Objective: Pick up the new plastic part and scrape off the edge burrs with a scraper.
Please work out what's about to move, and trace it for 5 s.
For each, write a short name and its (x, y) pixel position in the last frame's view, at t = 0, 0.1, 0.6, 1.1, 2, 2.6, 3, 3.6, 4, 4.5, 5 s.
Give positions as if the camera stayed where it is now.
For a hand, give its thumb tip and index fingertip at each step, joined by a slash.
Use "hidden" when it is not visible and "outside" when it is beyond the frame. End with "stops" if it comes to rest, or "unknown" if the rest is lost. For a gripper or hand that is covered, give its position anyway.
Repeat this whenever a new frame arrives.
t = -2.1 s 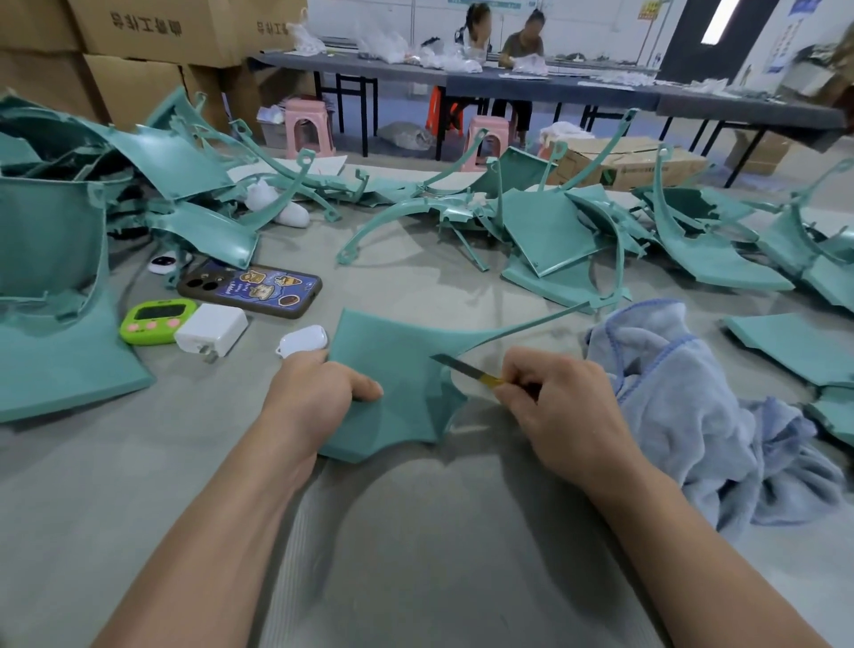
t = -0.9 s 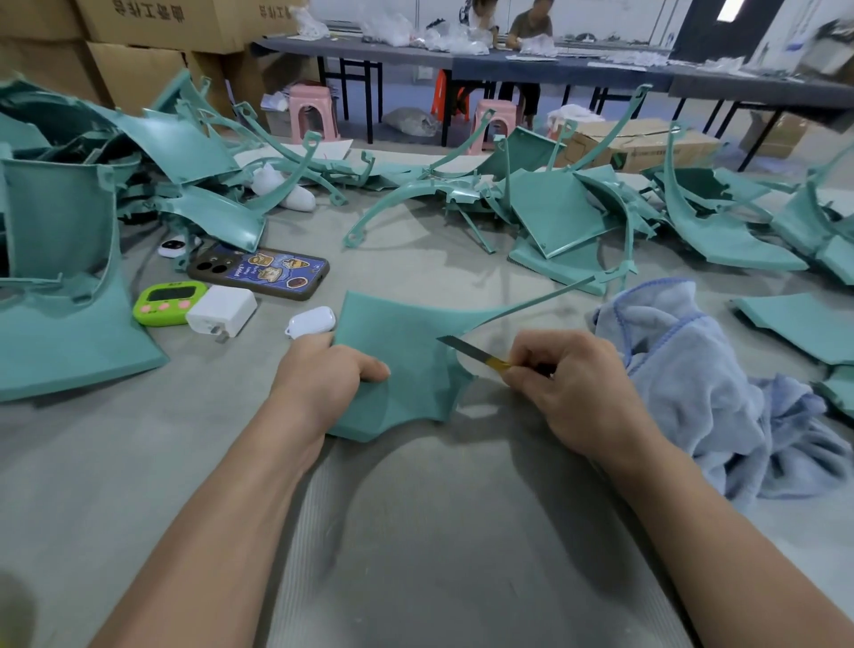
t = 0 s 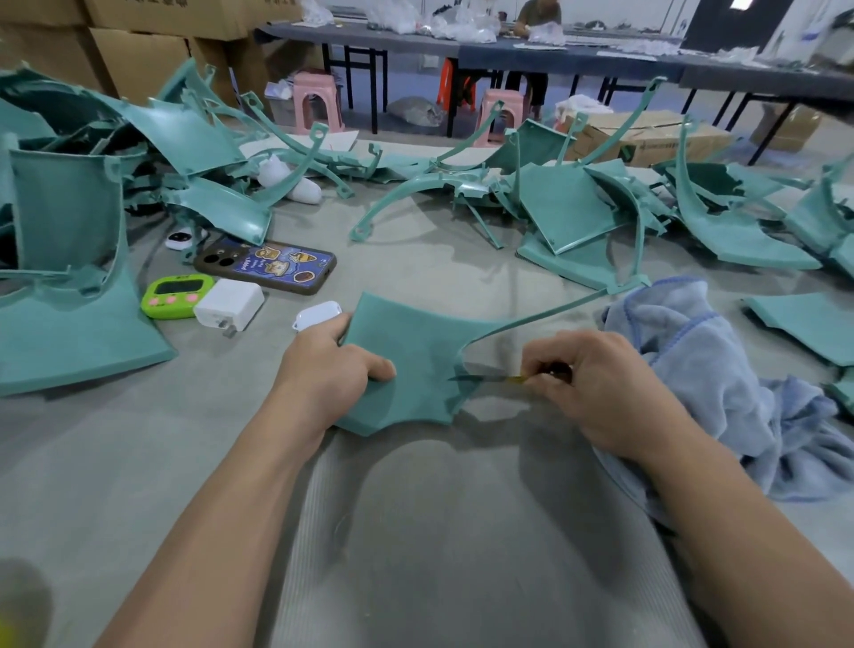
teal plastic part with curved arm: (414, 361) (412, 361) (410, 364) (391, 337) (391, 335) (417, 323) (406, 319) (468, 352) (483, 421) (425, 319) (432, 313)
yellow-handled scraper: (507, 379) (504, 360) (507, 371) (507, 361) (492, 359) (453, 370) (446, 380) (520, 322) (519, 327) (518, 318) (522, 317)
left hand: (389, 371)/(391, 336) (389, 372)/(390, 341) (393, 377)/(395, 340) (372, 347)/(374, 334) (380, 337)/(375, 317) (398, 340)/(403, 342) (391, 334)/(389, 335) (442, 366)/(457, 337) (448, 392)/(465, 367) (388, 359)/(388, 304) (388, 350)/(388, 286)
right hand: (534, 381)/(546, 384) (529, 368)/(538, 373) (525, 378)/(539, 386) (517, 375)/(529, 390) (497, 375)/(510, 386) (463, 387)/(480, 397) (459, 392)/(477, 404) (504, 341)/(516, 344) (517, 348)/(517, 350) (523, 332)/(517, 349) (523, 334)/(525, 350)

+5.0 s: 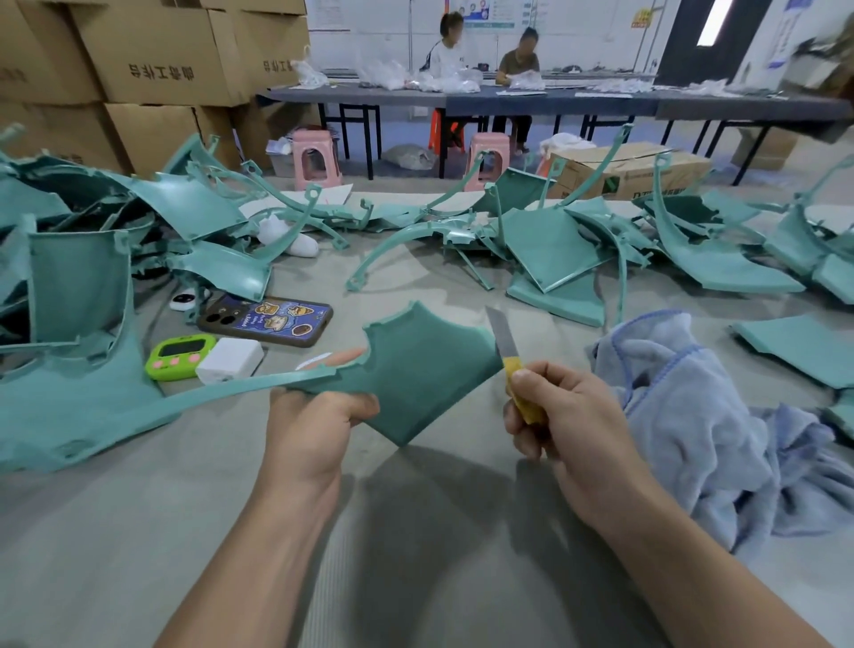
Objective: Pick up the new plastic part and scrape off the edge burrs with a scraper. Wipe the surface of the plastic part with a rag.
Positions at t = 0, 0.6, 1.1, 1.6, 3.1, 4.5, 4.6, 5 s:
teal plastic part with curved arm: (422, 363) (414, 354) (406, 355) (398, 367) (462, 397) (374, 326) (364, 331) (391, 348)
yellow-handled scraper: (511, 361) (447, 422) (456, 399) (503, 417) hidden hidden hidden hidden
blue-grey rag: (707, 430) (707, 430) (707, 430) (707, 430) (707, 430) (549, 455) (555, 453) (476, 416)
left hand: (382, 402)/(378, 341) (374, 375)/(382, 357) (374, 381)/(380, 364) (361, 380)/(361, 359) (419, 406)/(435, 383) (380, 387)/(387, 389) (376, 390)/(382, 384) (371, 403)/(393, 336)
right hand: (513, 377)/(516, 393) (460, 432)/(471, 450) (465, 405)/(475, 426) (518, 377)/(532, 398) (509, 384)/(515, 371) (400, 378)/(388, 354) (399, 350)/(396, 348) (481, 267)/(470, 271)

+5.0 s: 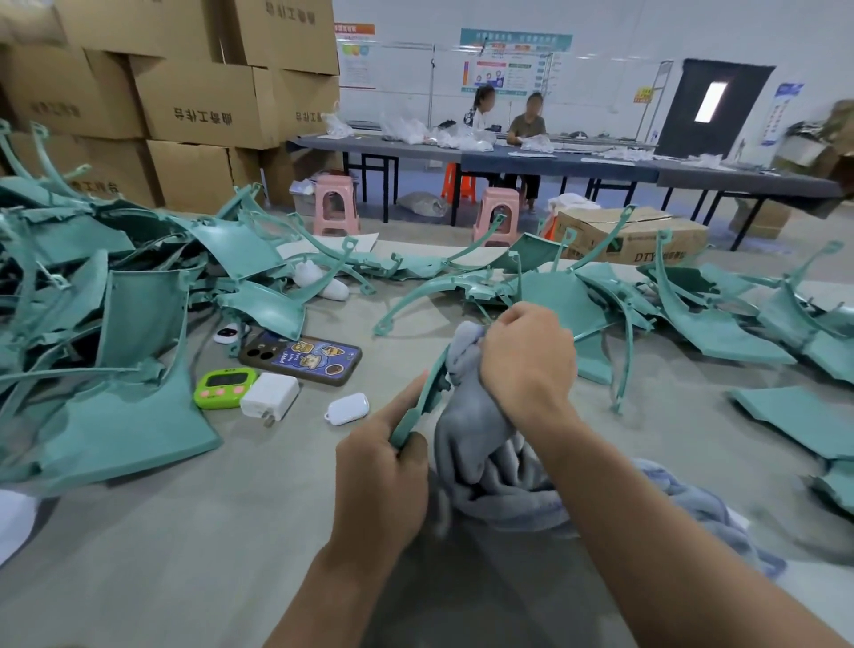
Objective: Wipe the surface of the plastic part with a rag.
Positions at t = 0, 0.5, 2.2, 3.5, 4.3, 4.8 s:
teal plastic part with curved arm: (427, 394) (424, 390) (392, 449) (441, 476) (494, 396) (465, 445)
blue-grey rag: (500, 461) (590, 488) (572, 490) (642, 522) stops
left hand: (407, 442)/(430, 384) (415, 432)/(410, 440) (371, 436)/(394, 434) (418, 393)/(415, 391) (403, 390)/(383, 368) (397, 397)/(411, 387)
right hand: (506, 327)/(496, 329) (461, 375)/(463, 327) (425, 495)/(419, 481) (457, 461)/(440, 444) (524, 417)/(512, 404) (475, 456)/(460, 429)

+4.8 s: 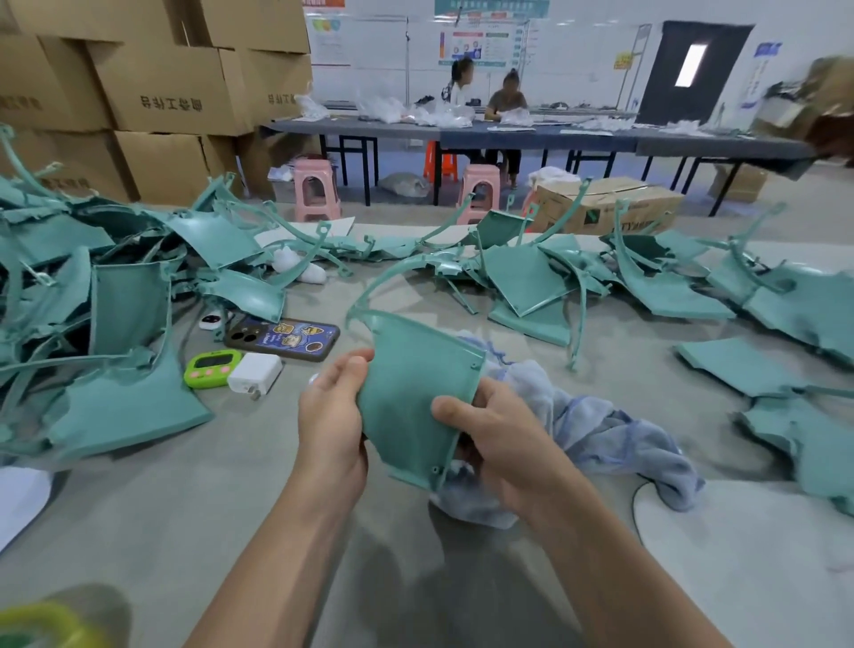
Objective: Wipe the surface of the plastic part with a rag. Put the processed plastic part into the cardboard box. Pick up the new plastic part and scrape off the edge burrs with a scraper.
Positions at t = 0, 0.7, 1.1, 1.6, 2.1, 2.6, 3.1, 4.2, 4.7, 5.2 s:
blue-grey rag: (567, 428) (567, 428) (567, 428) (567, 428) (567, 428) (567, 428) (567, 428) (567, 428) (520, 401) (604, 372)
teal plastic part with curved arm: (522, 278) (522, 278) (522, 278) (522, 278) (522, 278) (522, 278) (541, 277) (425, 343) (353, 367) (383, 337)
left hand: (366, 363)/(377, 354) outside unknown
right hand: (435, 409)/(421, 387) outside unknown

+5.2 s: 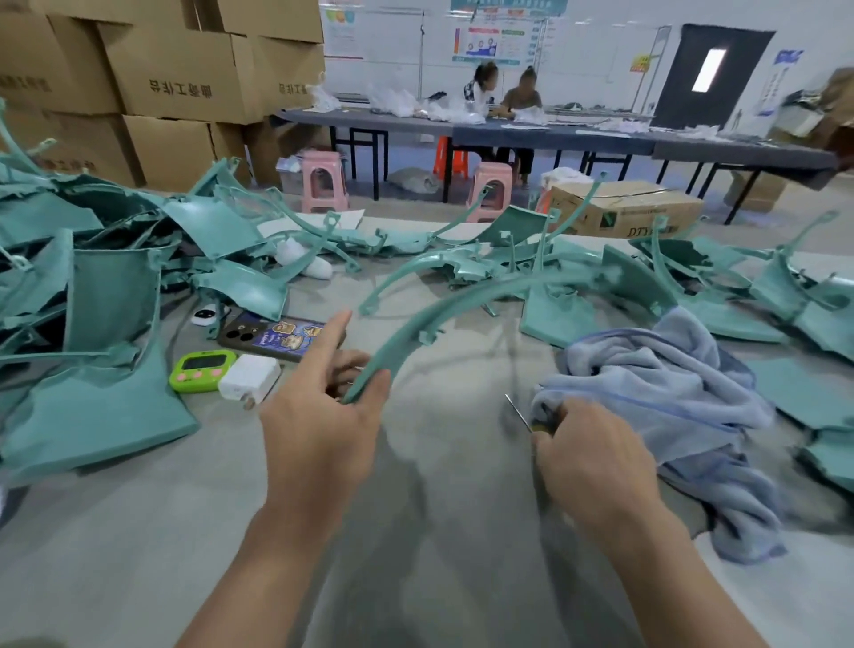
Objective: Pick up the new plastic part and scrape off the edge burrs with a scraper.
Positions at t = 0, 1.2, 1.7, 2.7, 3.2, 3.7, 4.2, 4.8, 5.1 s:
yellow-handled scraper: (527, 424) (459, 405) (594, 388) (547, 373) (500, 391) (491, 402) (488, 419) (483, 417) (499, 401)
teal plastic part with curved arm: (398, 347) (420, 403) (426, 395) (405, 439) (388, 424) (396, 442) (399, 449) (394, 429) (378, 411)
left hand: (385, 373)/(349, 311) (401, 418)/(412, 376) (403, 413)/(414, 378) (392, 433)/(401, 422) (373, 417)/(380, 404) (382, 434)/(392, 424) (387, 444)/(399, 432) (375, 427)/(382, 410) (360, 411)/(369, 402)
right hand: (534, 411)/(551, 437) (466, 420)/(469, 432) (593, 389)/(594, 413) (560, 382)/(572, 402) (502, 407)/(516, 417) (496, 418)/(509, 426) (496, 429)/(501, 431) (494, 427)/(499, 435) (505, 413)/(513, 427)

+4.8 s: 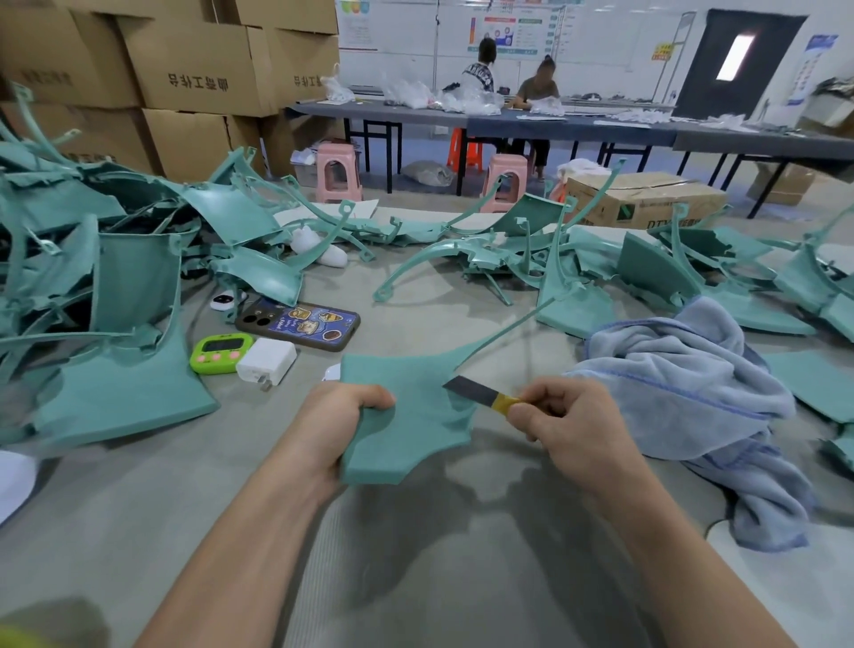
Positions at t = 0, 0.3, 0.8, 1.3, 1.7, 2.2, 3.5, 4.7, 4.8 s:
yellow-handled scraper: (498, 401) (513, 386) (502, 386) (498, 393) (496, 385) (497, 378) (501, 378) (509, 371) (509, 375)
teal plastic part with curved arm: (408, 412) (393, 393) (391, 374) (420, 356) (424, 358) (404, 388) (400, 386) (456, 390) (462, 387)
left hand: (390, 408)/(396, 393) (375, 393)/(384, 384) (382, 378)/(382, 378) (404, 371)/(381, 410) (406, 371)/(378, 411) (388, 387)/(390, 375) (384, 383)/(389, 370) (424, 386)/(427, 372) (406, 380)/(409, 353)
right hand: (508, 412)/(514, 419) (520, 398)/(528, 411) (507, 397)/(508, 412) (501, 403)/(501, 426) (498, 395)/(501, 414) (507, 391)/(511, 405) (506, 390)/(519, 412) (505, 386)/(499, 390) (507, 391)/(507, 394)

